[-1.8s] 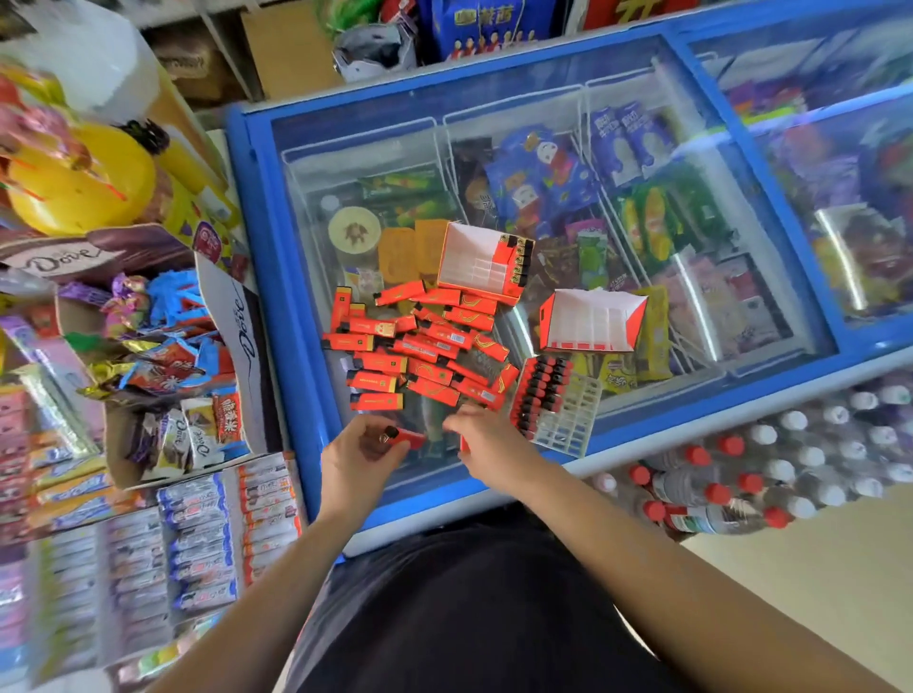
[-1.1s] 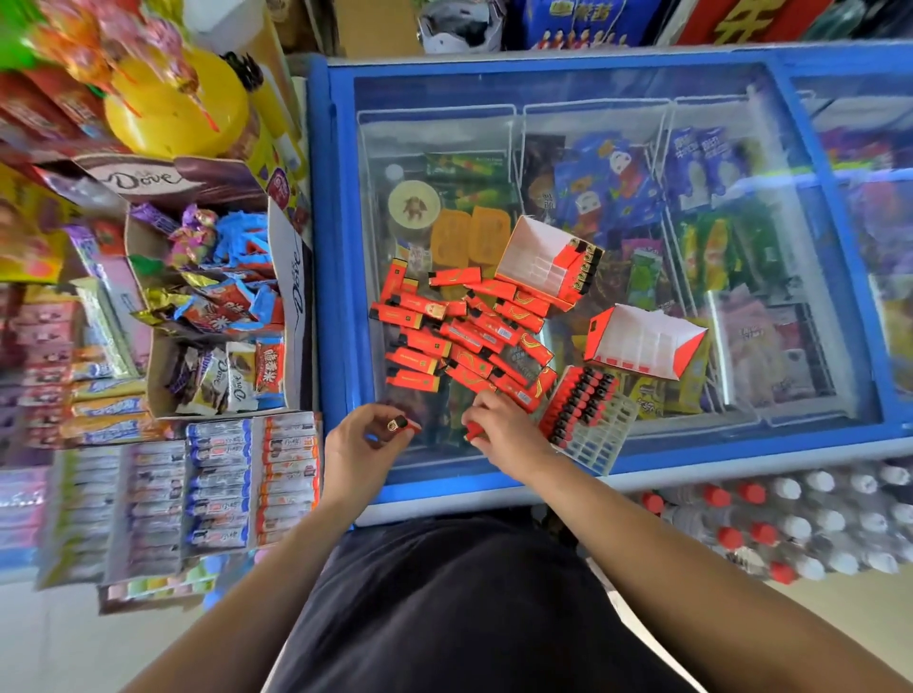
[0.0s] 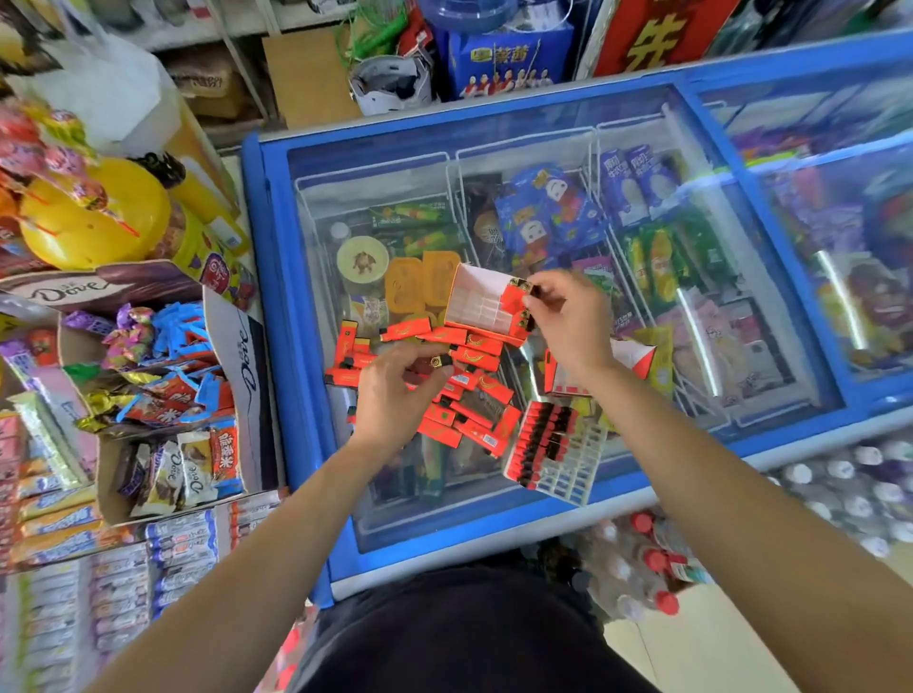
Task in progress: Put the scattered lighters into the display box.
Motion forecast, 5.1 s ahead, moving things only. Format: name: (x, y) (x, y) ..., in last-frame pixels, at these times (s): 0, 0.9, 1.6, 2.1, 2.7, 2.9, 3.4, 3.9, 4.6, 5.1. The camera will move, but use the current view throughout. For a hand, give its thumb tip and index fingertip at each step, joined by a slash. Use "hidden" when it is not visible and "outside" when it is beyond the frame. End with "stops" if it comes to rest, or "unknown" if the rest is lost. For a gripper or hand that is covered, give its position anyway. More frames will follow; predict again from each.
orange lighter with gold-black top: (438, 363) (479, 312) (511, 295) hidden hidden hidden hidden hidden hidden hidden
red lighter with black top: (377, 365) (377, 365) (377, 365) (377, 365) (377, 365) (377, 365) (368, 381) (410, 396) (569, 464) (558, 464)
pair of red lighters: hidden hidden hidden hidden hidden hidden (441, 378) (535, 387) (628, 473) (618, 479)
left hand: (447, 369)/(446, 353) (484, 315)/(484, 302) (501, 304)/(497, 302) (483, 326)/(499, 301) (379, 374)/(369, 349) (374, 392)/(363, 363) (362, 397)/(362, 385) (409, 403)/(409, 384) (565, 468)/(568, 454) (559, 461)/(552, 458)
right hand: (527, 299)/(530, 285) (524, 334)/(522, 301) (527, 331)/(527, 300) (525, 334)/(527, 298) (440, 402)/(446, 360) (433, 401)/(446, 361) (447, 389)/(450, 363) (518, 405)/(522, 386) (614, 464)/(636, 500) (609, 482)/(611, 485)

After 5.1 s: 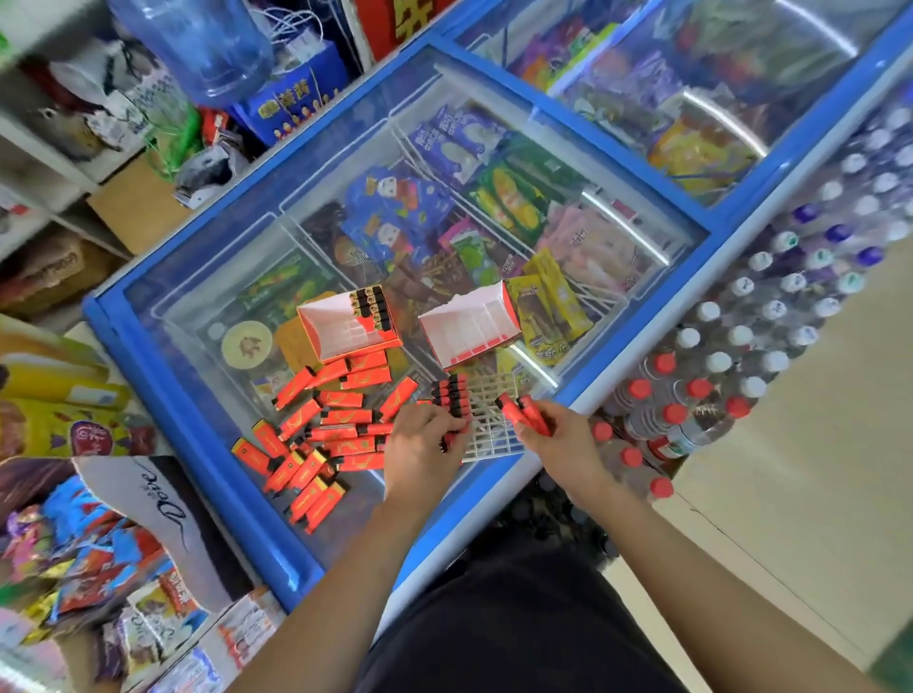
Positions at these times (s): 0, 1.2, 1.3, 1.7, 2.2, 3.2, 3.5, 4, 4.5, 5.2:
pair of red lighters: (524, 414) (519, 428) (517, 427) (511, 432) (496, 444) (473, 451) (464, 445) hidden hidden hidden
small bunch of red lighters: hidden hidden hidden hidden hidden hidden hidden (385, 449) (383, 438) (359, 427)
left hand: (467, 428)/(459, 429) (454, 442)/(452, 434) (458, 445)/(456, 437) (462, 443)/(461, 441) (463, 448)/(457, 435) (463, 447)/(439, 435) (448, 450)/(438, 440) (330, 486)/(309, 457) (336, 521)/(304, 463) (327, 522)/(315, 468)
right hand: (517, 421)/(520, 423) (511, 429)/(509, 433) (513, 430)/(508, 431) (503, 438)/(502, 429) (496, 446)/(499, 440) (471, 457)/(471, 455) (469, 461)/(471, 444) (382, 463)/(381, 440) (391, 452)/(384, 428) (360, 433)/(368, 442)

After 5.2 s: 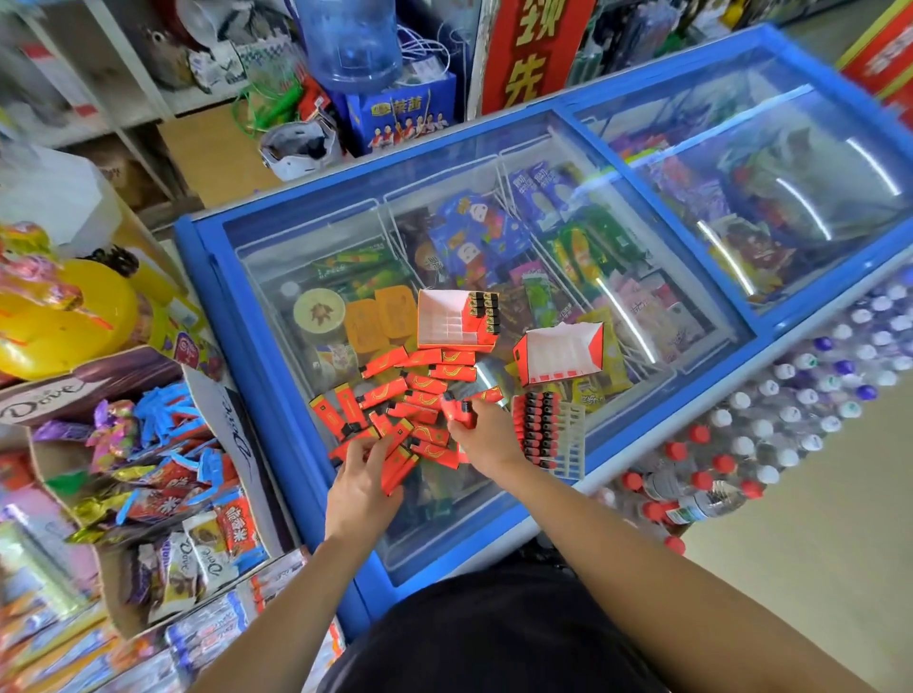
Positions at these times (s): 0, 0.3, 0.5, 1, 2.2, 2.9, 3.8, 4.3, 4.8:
small bunch of red lighters: (458, 413) (484, 405) (510, 405) (556, 446) (576, 471) (579, 471) (572, 392) (579, 405) (574, 395)
pair of orange-red lighters: (397, 467) (401, 468) (407, 467) (422, 439) (519, 456) (500, 451) (505, 432) stops
left hand: (392, 496)/(394, 441) (398, 503)/(395, 471) (409, 496)/(407, 472) (424, 448)/(423, 431) (519, 465)/(535, 447) (510, 459)/(498, 444) (505, 432)/(497, 423) stops
right hand: (454, 419)/(467, 429) (477, 411)/(479, 415) (504, 408)/(502, 407) (542, 435)/(530, 429) (557, 472)/(565, 474) (565, 468)/(569, 457) (566, 403)/(562, 385) (581, 400)/(582, 380) (590, 400)/(590, 391)

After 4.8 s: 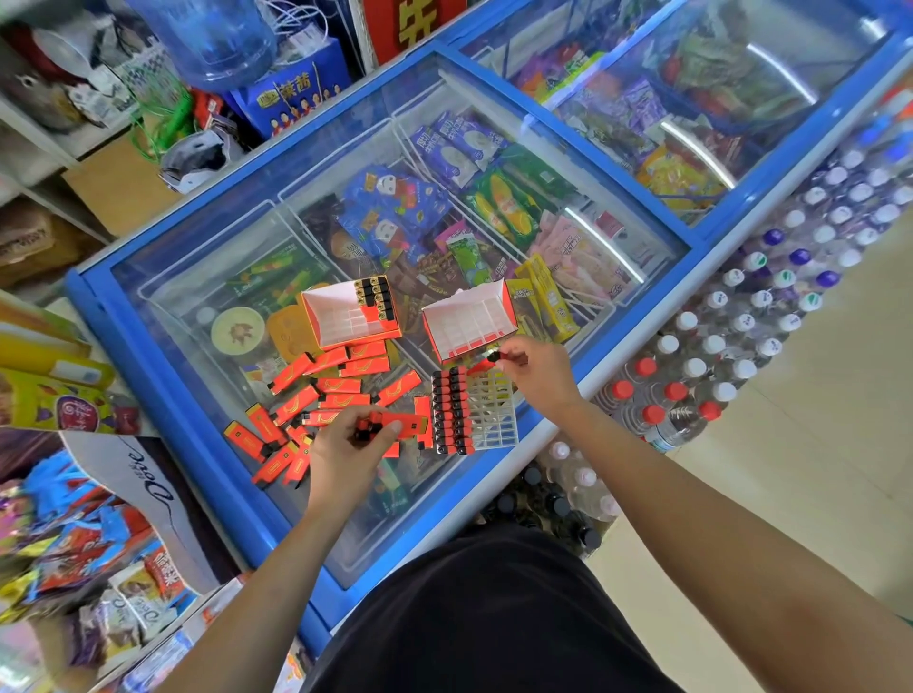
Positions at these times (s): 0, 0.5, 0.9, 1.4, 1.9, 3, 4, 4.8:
pair of orange-red lighters: (392, 424) (406, 402) (434, 364) (428, 306) (435, 310) (430, 314) (420, 316) (420, 316)
left hand: (396, 424)/(389, 415) (410, 406)/(399, 394) (450, 375)/(439, 358) (428, 309)/(424, 301) (424, 316)/(427, 305) (411, 318)/(419, 306) (305, 447)/(298, 421) (329, 477)/(307, 462)
right hand: (500, 365)/(500, 355) (485, 374)/(475, 351) (450, 379)/(446, 359) (487, 314)/(487, 283) (486, 315)/(482, 300) (447, 318)/(445, 303) (378, 396)/(375, 383) (353, 441)/(361, 409)

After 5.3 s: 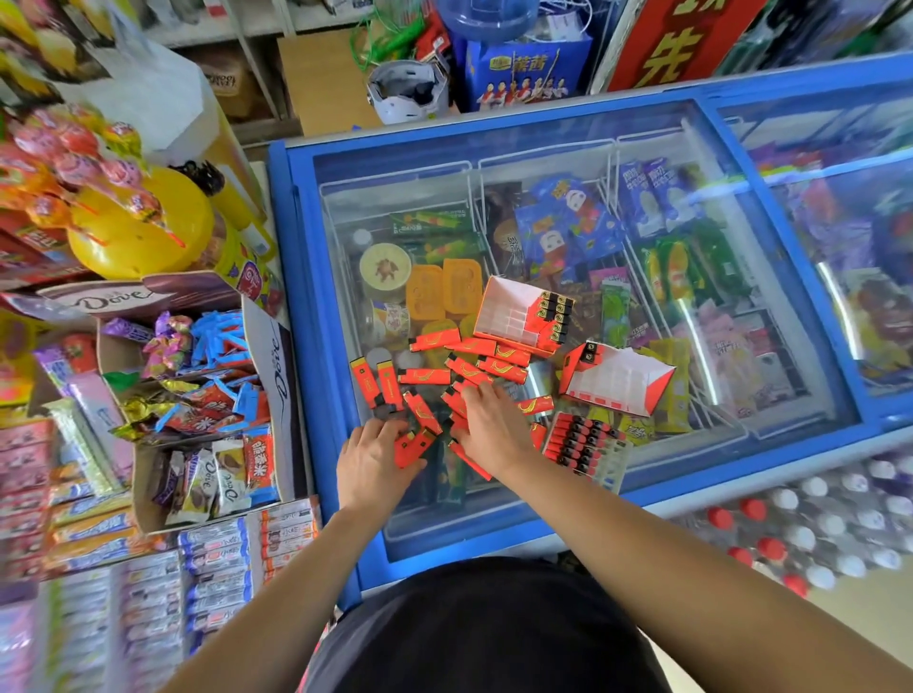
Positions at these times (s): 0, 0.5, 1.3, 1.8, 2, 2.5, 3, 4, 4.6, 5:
small bunch of orange lighters: (414, 447) (424, 444) (452, 412) (496, 403) (500, 394) (469, 382) (456, 377) (492, 369) (483, 366) (485, 362)
orange lighter with gold-black top: hidden (469, 431) (503, 405) (566, 397) (580, 381) (554, 313) (541, 317) hidden hidden hidden
left hand: (423, 468)/(402, 433) (440, 457)/(419, 434) (465, 417)/(470, 415) (527, 419)/(525, 411) (529, 408)/(526, 408) (498, 386)/(491, 396) (482, 377)/(476, 390) (503, 335)/(518, 354) (493, 359)/(489, 361) (489, 377)/(489, 354)
right hand: (458, 429)/(465, 393) (462, 437)/(479, 413) (477, 415)/(491, 399) (551, 400)/(557, 392) (570, 389)/(579, 381) (553, 319)/(561, 296) (546, 329)/(544, 321) (539, 348)/(543, 329) (542, 340)/(549, 325) (545, 340)/(540, 333)

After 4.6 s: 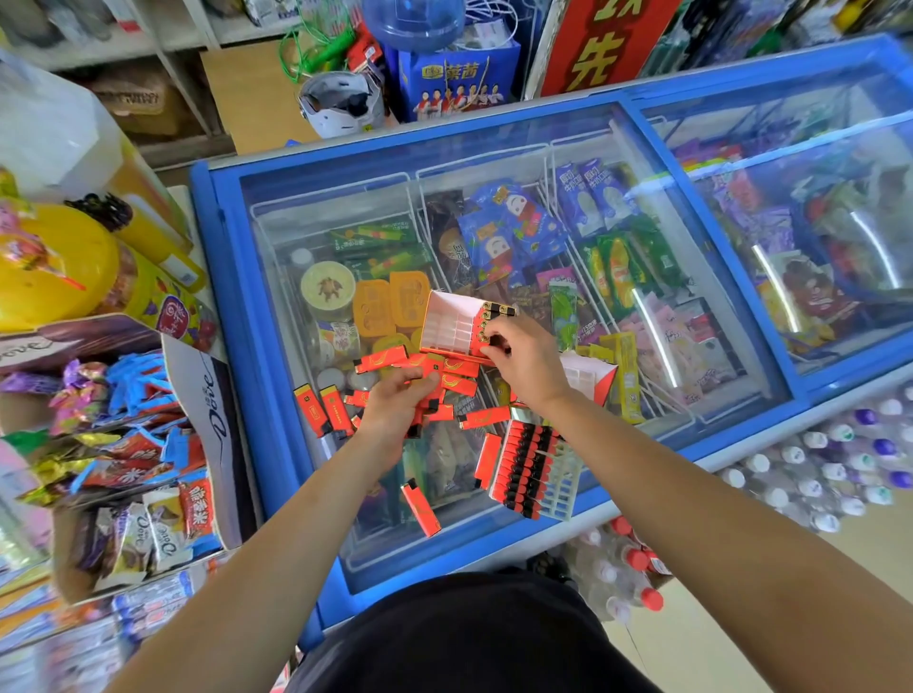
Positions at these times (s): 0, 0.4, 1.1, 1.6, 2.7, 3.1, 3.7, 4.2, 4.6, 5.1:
small bunch of orange lighters: (429, 383) (431, 378) (434, 365) (431, 343) (519, 370) (531, 375) stops
orange-red lighter with black top: hidden hidden (487, 349) (488, 299) (572, 370) (583, 386) (551, 383) (528, 388) stops
orange lighter with black top: (421, 509) (421, 509) (421, 509) (421, 509) (421, 509) (421, 509) (421, 509) (421, 509) (423, 507) (404, 480)
left hand: (438, 375)/(435, 378) (436, 394)/(435, 371) (424, 387)/(451, 367) (437, 351)/(432, 331) (515, 376)/(519, 359) (529, 380)/(536, 370) (512, 375)/(520, 371) (420, 504)/(433, 484) (412, 518)/(424, 495) (407, 495)/(407, 475)
right hand: (485, 352)/(492, 336) (489, 351)/(484, 344) (476, 366)/(485, 340) (489, 301)/(489, 293) (579, 371)/(586, 356) (584, 389)/(595, 377) (561, 394)/(566, 383) (537, 396)/(539, 385) (537, 396)/(547, 383) (440, 419)/(444, 412)

